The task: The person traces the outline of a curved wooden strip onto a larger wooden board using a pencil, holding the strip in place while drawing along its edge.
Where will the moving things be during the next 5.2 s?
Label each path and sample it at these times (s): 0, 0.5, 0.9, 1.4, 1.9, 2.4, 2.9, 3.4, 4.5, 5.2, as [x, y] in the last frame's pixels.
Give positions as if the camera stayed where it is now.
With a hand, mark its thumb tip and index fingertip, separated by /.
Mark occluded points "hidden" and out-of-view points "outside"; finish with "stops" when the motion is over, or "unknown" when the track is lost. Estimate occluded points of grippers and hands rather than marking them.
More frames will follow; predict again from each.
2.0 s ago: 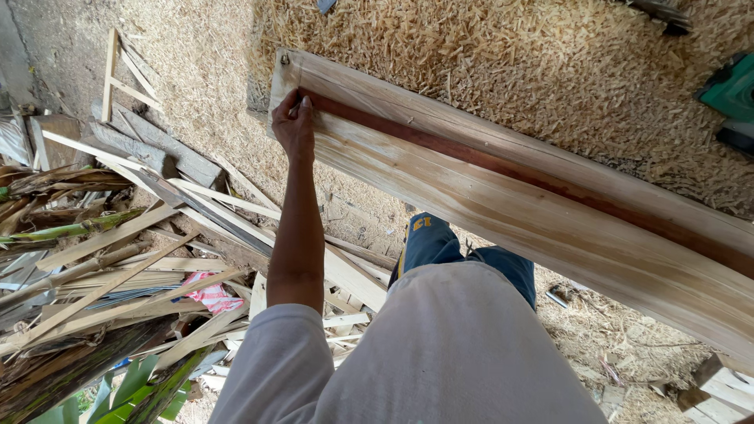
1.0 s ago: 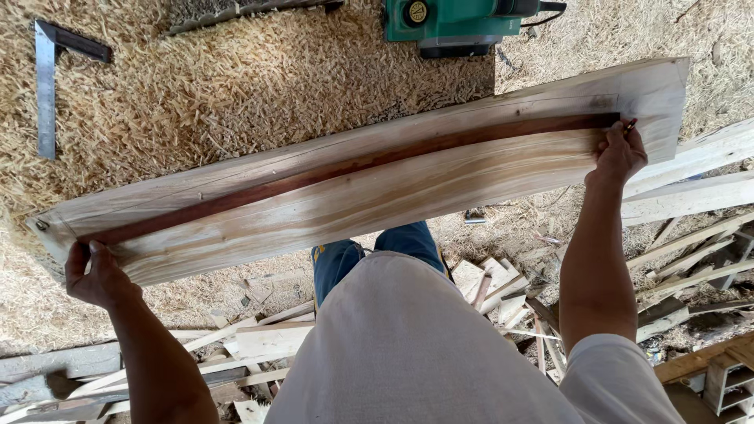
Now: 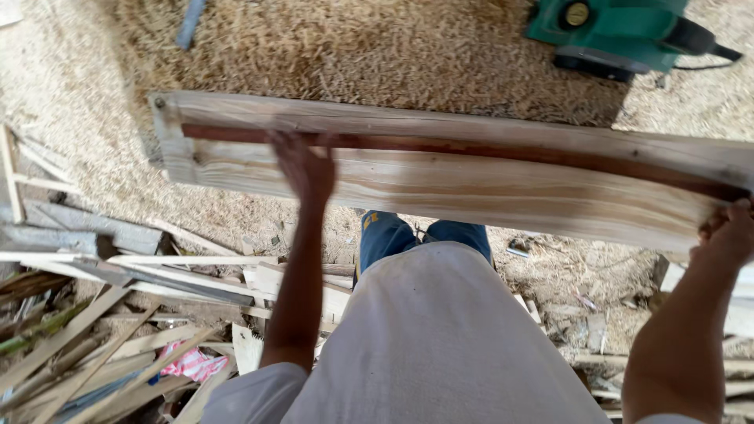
curved reddish-brown wooden strip: [454, 147] [410, 141] [359, 136] [328, 145] [327, 137] [379, 128] [413, 127] [441, 132] [443, 134] [450, 141]
yellow pencil: [615, 187] [468, 149] [342, 116] [165, 108] [195, 111] [334, 105] [512, 85] [542, 85] [705, 189] outside
left hand: [329, 134]/[276, 127] [372, 139]/[286, 128] [354, 138]/[275, 124] [327, 140]/[291, 120] [340, 132]/[276, 120] [356, 127]/[273, 112] [370, 126]/[286, 110] [487, 154]/[434, 131] [541, 158]/[465, 146] [543, 154]/[466, 139]
right hand: [737, 199]/[733, 207] [706, 191]/[687, 193] [351, 115]/[349, 118] [163, 113]/[163, 107] [198, 118]/[197, 116] [346, 112]/[333, 109] [510, 102]/[499, 80] [531, 112]/[535, 82] [682, 189]/[673, 183] [750, 239]/[748, 227]

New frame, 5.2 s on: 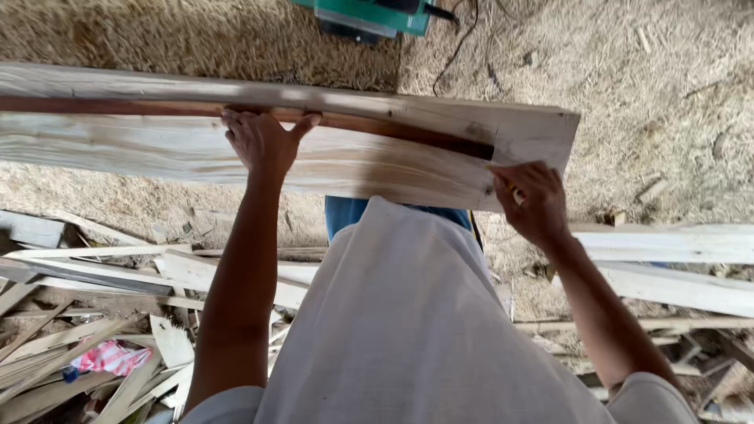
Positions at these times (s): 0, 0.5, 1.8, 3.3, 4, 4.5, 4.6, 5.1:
curved reddish-brown wooden strip: [212, 110] [204, 100] [260, 128] [213, 123] [220, 118] [217, 113] [222, 116] [236, 120]
yellow pencil: [514, 191] [464, 154] hidden [299, 90] [309, 89] [306, 83] [311, 89] [338, 98]
left hand: [319, 113]/[248, 105] [316, 110]/[255, 108] [311, 168]/[297, 134] [65, 139]/[48, 133] [52, 136]/[36, 131] [45, 134]/[27, 129] [47, 134]/[29, 128] [51, 122]/[37, 118]
right hand: [499, 176]/[496, 165] [469, 167]/[466, 152] [91, 152]/[71, 146] [305, 127]/[295, 108] [312, 123]/[306, 106] [311, 120]/[304, 104] [312, 121]/[305, 105] [334, 134]/[335, 110]

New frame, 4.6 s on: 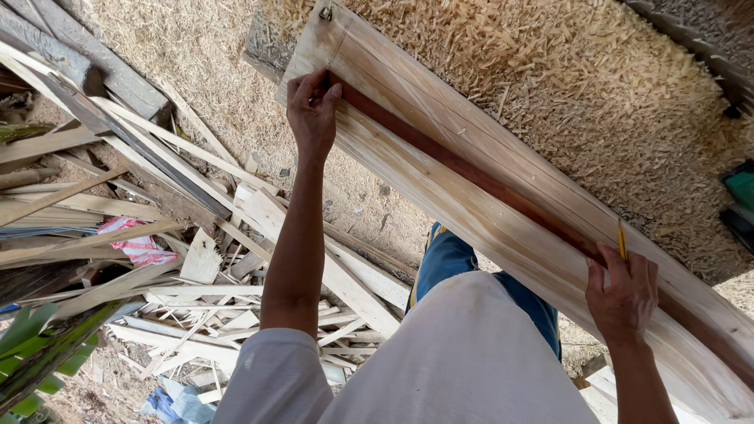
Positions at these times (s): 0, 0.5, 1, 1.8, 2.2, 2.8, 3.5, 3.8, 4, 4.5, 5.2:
curved reddish-brown wooden strip: [542, 217] [530, 213] [513, 213] [574, 259] [578, 262] [580, 238] [518, 198] [490, 186] [476, 179] [481, 185] [490, 187]
yellow pencil: [622, 243] [627, 259] [688, 329] outside outside hidden hidden [519, 157] [510, 168] stops
left hand: [337, 85]/[324, 67] [346, 74]/[337, 61] [315, 89]/[310, 76] [322, 92]/[311, 79] [326, 88]/[315, 75] [400, 112]/[359, 86] [464, 158]/[380, 101] [451, 156]/[375, 108] [417, 129]/[358, 108] [398, 112]/[351, 106] [401, 109]/[353, 102]
right hand: [591, 260]/[600, 246] [592, 277]/[613, 263] outside [744, 405]/[747, 404] [737, 407]/[743, 407] outside/[750, 388] [675, 285]/[676, 270] [489, 191]/[499, 167] [483, 199]/[495, 183] stops

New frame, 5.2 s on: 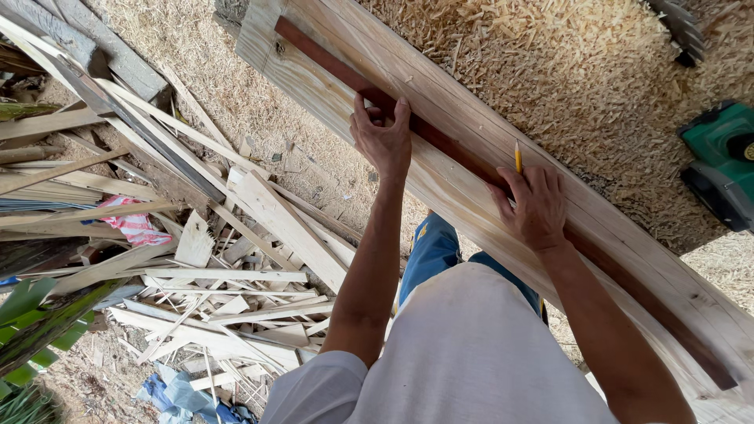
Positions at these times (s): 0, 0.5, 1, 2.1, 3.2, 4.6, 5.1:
curved reddish-brown wooden strip: [495, 178] [496, 171] [566, 214] [532, 192] [497, 181] [566, 210] [559, 212]
yellow pencil: [518, 159] [539, 162] outside [625, 252] [355, 60] [694, 262] [643, 263]
left hand: [408, 100]/[361, 94] [484, 166]/[418, 111] [495, 163]/[429, 102] [495, 165]/[438, 120] [492, 171]/[419, 121] [592, 251]/[534, 198] [608, 265]/[564, 226]
right hand: [492, 187]/[503, 169] [509, 200]/[531, 176] [711, 397]/outside [649, 250]/[638, 238] [361, 65]/[356, 57] [667, 282]/[690, 267] [642, 261]/[637, 255]

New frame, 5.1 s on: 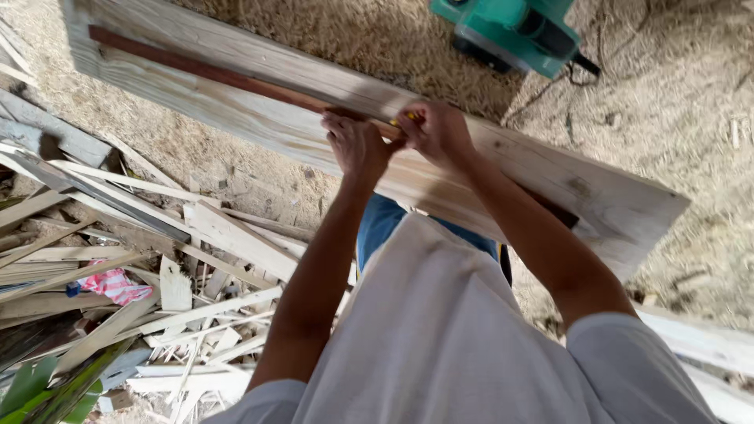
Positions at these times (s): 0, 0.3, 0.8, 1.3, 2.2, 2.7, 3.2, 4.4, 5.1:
curved reddish-brown wooden strip: [333, 111] [309, 100] [313, 98] [318, 104] [320, 105] [302, 122] [278, 125] [246, 128] [289, 130]
yellow pencil: [406, 118] [485, 155] [568, 197] [569, 227] [431, 139] [384, 141] [319, 141] [185, 81] [360, 117]
left hand: [408, 140]/[356, 123] [409, 139]/[347, 127] [408, 140]/[351, 136] [409, 136]/[352, 124] [394, 126]/[341, 116] [277, 120]/[261, 119] [270, 117]/[236, 121] [221, 117]/[203, 111] [148, 105]/[136, 102]
right hand: [399, 115]/[401, 114] [478, 160]/[478, 156] [573, 206]/[573, 201] [567, 230]/[572, 220] [443, 171]/[424, 147] [390, 165]/[376, 140] [312, 146]/[308, 128] [201, 112]/[186, 102] [356, 153]/[352, 132]

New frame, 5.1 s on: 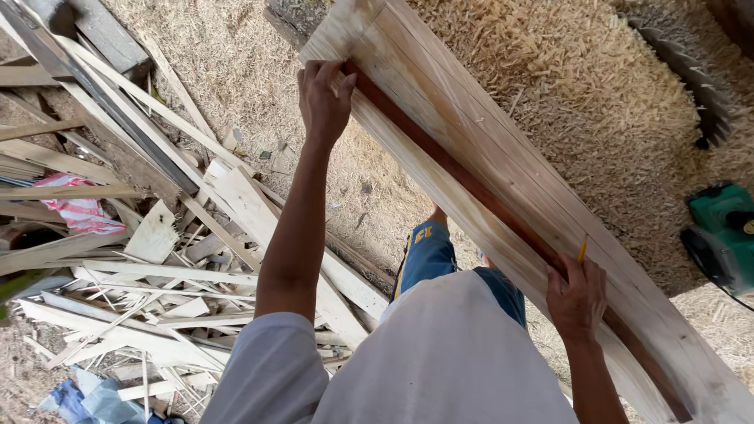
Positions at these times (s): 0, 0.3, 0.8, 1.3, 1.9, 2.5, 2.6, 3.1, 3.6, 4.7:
curved reddish-brown wooden strip: [512, 220] [511, 216] [511, 212] [511, 212] [516, 217] [503, 226] [498, 224] [543, 255] stops
yellow pencil: [582, 250] [580, 245] [581, 244] [577, 244] [577, 243] outside outside outside stops
left hand: [353, 78]/[341, 65] [355, 74]/[341, 60] [356, 71]/[341, 55] [355, 71]/[340, 53] [352, 71]/[340, 54] [351, 66]/[348, 51] [345, 67]/[343, 54] [351, 61]/[348, 46] [351, 58]/[348, 45] [358, 48]/[355, 31]
right hand: [550, 271]/[562, 255] [549, 266]/[561, 250] [548, 263]/[561, 246] [545, 262]/[556, 245] [543, 260]/[557, 245] [667, 420]/[669, 423] [662, 416]/[664, 415] [647, 406]/[652, 405] stops

